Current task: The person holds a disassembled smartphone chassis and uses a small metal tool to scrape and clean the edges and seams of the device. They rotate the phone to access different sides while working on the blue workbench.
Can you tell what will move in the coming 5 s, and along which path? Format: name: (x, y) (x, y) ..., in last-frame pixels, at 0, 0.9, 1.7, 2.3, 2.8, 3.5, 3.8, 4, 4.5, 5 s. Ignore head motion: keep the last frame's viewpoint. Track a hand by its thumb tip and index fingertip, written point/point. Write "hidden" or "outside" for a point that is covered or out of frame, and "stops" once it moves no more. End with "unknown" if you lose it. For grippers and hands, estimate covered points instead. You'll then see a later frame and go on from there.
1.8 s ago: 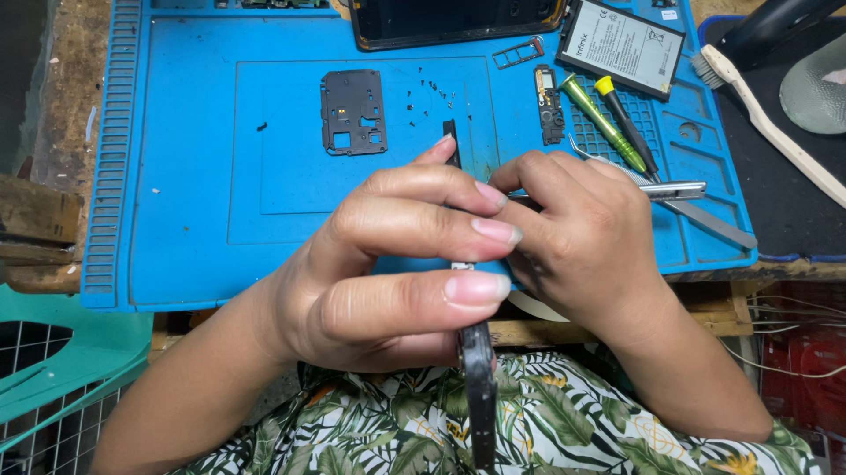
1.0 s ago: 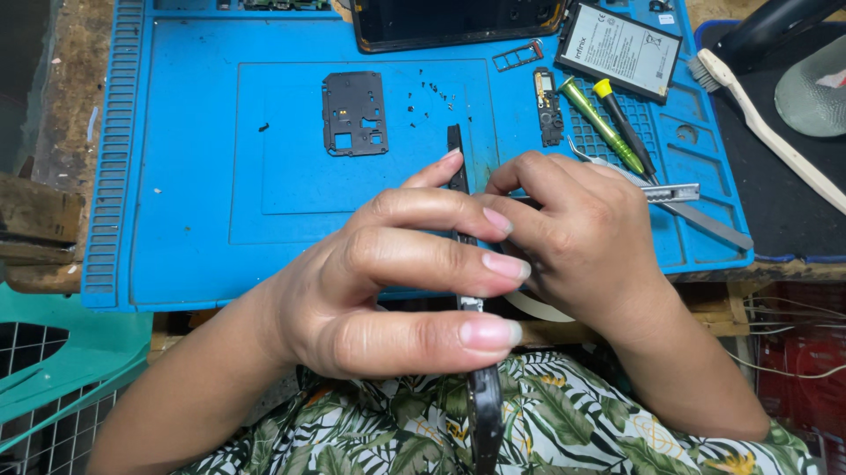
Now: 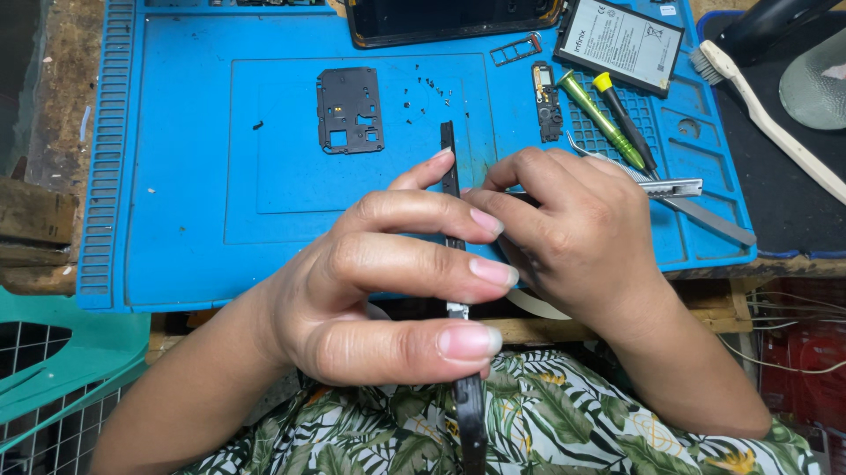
black smartphone chassis: (457, 303) (460, 294) (463, 296) (461, 294) (461, 291) (464, 288) (459, 297) stops
silver metal utility knife: (657, 189) (651, 200) (659, 204) (660, 205) (675, 217) (681, 220) (676, 219) (673, 214) (677, 216) (676, 225)
left hand: (493, 358)/(466, 350) (495, 380)/(477, 374) (496, 382)/(479, 379) (494, 387)/(474, 372) (493, 371)/(475, 364) (495, 365)/(470, 355) (495, 369)/(470, 356) (485, 363)/(467, 360) (487, 368)/(473, 360) (488, 361)/(469, 357)
right hand: (488, 226)/(472, 197) (481, 266)/(485, 238) (486, 227)/(474, 200) (497, 240)/(477, 215) (506, 274)/(487, 239) (507, 258)/(492, 236) (507, 264)/(488, 236) (507, 274)/(487, 242) (499, 271)/(489, 239) (505, 287)/(486, 252)

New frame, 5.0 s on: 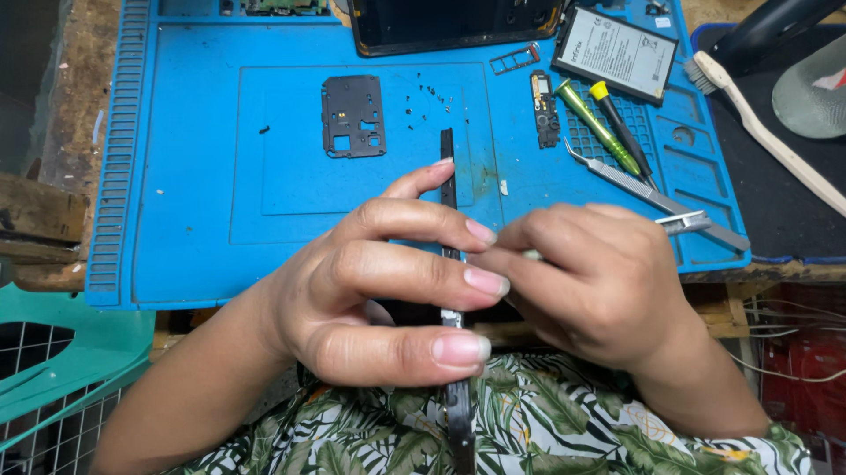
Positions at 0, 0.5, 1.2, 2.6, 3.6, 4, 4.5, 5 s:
black smartphone chassis: (451, 294) (452, 288) (450, 292) (448, 238) (444, 232) stops
silver metal utility knife: (670, 226) (668, 222) (673, 235) (652, 207) (642, 148) (640, 155) (637, 135) (640, 132)
left hand: (482, 360)/(460, 354) (477, 366)/(459, 356) (486, 372)/(454, 355) (455, 304)/(451, 327) (458, 293)/(441, 314) (449, 281)/(438, 311) stops
right hand: (501, 287)/(481, 252) (500, 297)/(487, 268) (494, 308)/(484, 271) (481, 222)/(472, 204) (463, 136)/(471, 122) (462, 132)/(472, 122) (470, 141)/(468, 133) (465, 148)/(474, 143)

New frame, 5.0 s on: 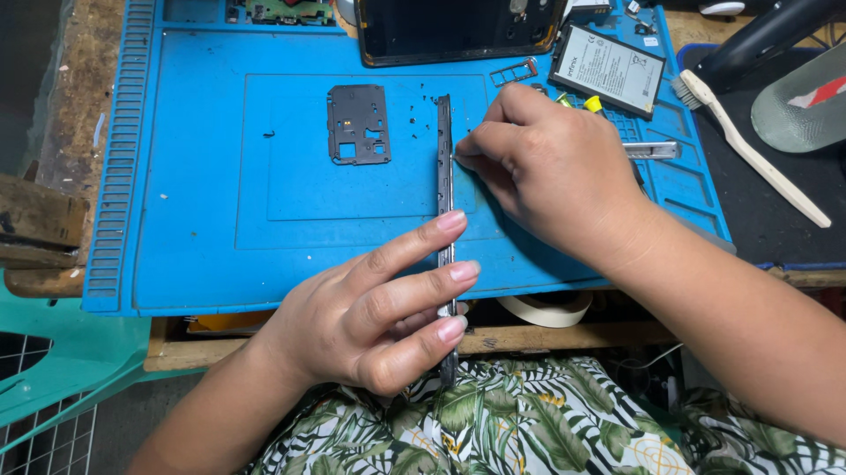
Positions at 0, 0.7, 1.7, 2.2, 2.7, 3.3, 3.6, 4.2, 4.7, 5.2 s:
silver metal utility knife: (637, 150) (639, 168) (667, 141) (630, 141) (626, 150) (626, 152) (628, 151) (636, 151) (640, 182) (639, 211)
right hand: (468, 163)/(477, 158) (475, 186)/(472, 175) (483, 149)/(487, 137) (463, 146)/(463, 139) (460, 141)/(464, 134) (462, 141)/(471, 144) (466, 147)/(464, 145) (479, 167)/(468, 158) (487, 207)/(461, 189) (489, 234)/(473, 217)

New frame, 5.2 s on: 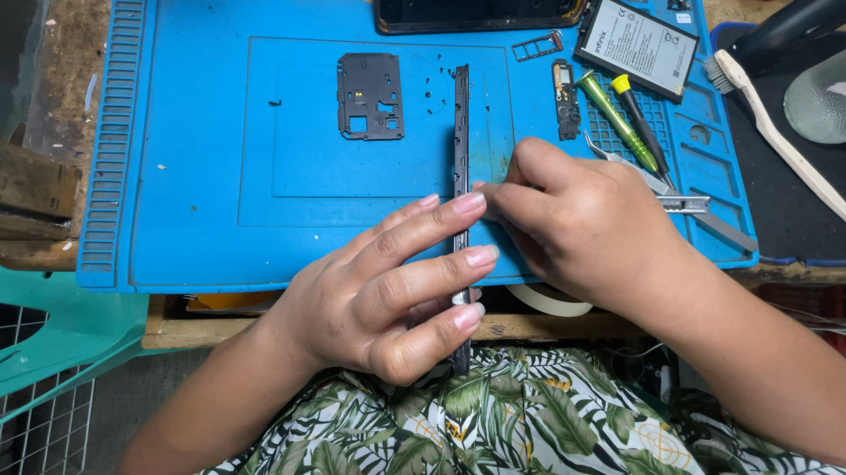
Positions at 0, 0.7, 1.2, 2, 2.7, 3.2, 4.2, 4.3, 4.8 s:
silver metal utility knife: (670, 205) (668, 173) (668, 171) (674, 189) (673, 193) (676, 206) (677, 242) (677, 241) (675, 233)
right hand: (508, 222)/(493, 203) (484, 136)/(492, 120) (489, 153)/(492, 141) (499, 183)/(488, 166) (496, 181)/(487, 165) (504, 222)/(490, 203) (494, 237)/(491, 218) (496, 238)/(490, 220) (502, 247)/(488, 226)

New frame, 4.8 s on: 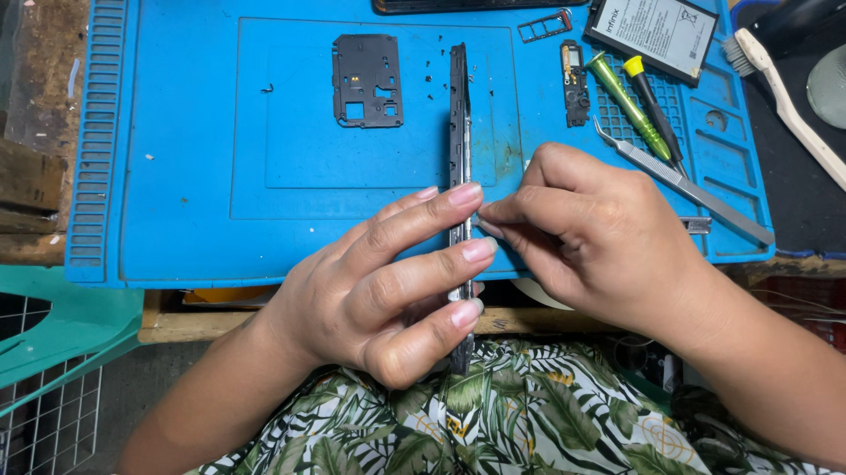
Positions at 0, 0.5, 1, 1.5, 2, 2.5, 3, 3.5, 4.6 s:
silver metal utility knife: (691, 226) (688, 231) (689, 229) (683, 247) stops
right hand: (505, 236)/(491, 214) (503, 233)/(497, 218) (507, 248)/(496, 230) (514, 275)/(504, 258) (504, 248)/(490, 223) (500, 245)/(495, 221) (502, 248)/(495, 224) (513, 275)/(500, 255) (502, 244)/(494, 219)

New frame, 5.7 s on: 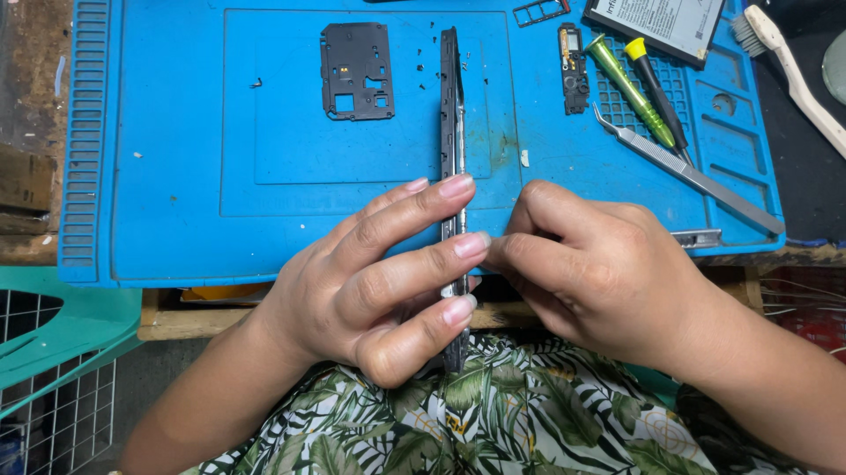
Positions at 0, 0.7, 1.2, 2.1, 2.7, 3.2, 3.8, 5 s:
black smartphone chassis: (453, 212) (451, 212) (449, 198) (458, 174) (457, 170) stops
silver metal utility knife: (687, 239) (694, 243) (702, 259) (710, 238) (698, 230) (696, 237) (699, 245) (697, 248)
left hand: (464, 274)/(450, 302) (464, 280)/(447, 303) (471, 276)/(448, 284) (474, 270)/(457, 266) (474, 265)/(457, 260) stops
right hand: (513, 272)/(503, 258) (518, 272)/(495, 253) (518, 268)/(491, 242) (530, 234)/(496, 206) (513, 240)/(485, 216) (513, 270)/(488, 248) (517, 258)/(493, 232) (516, 269)/(488, 245)

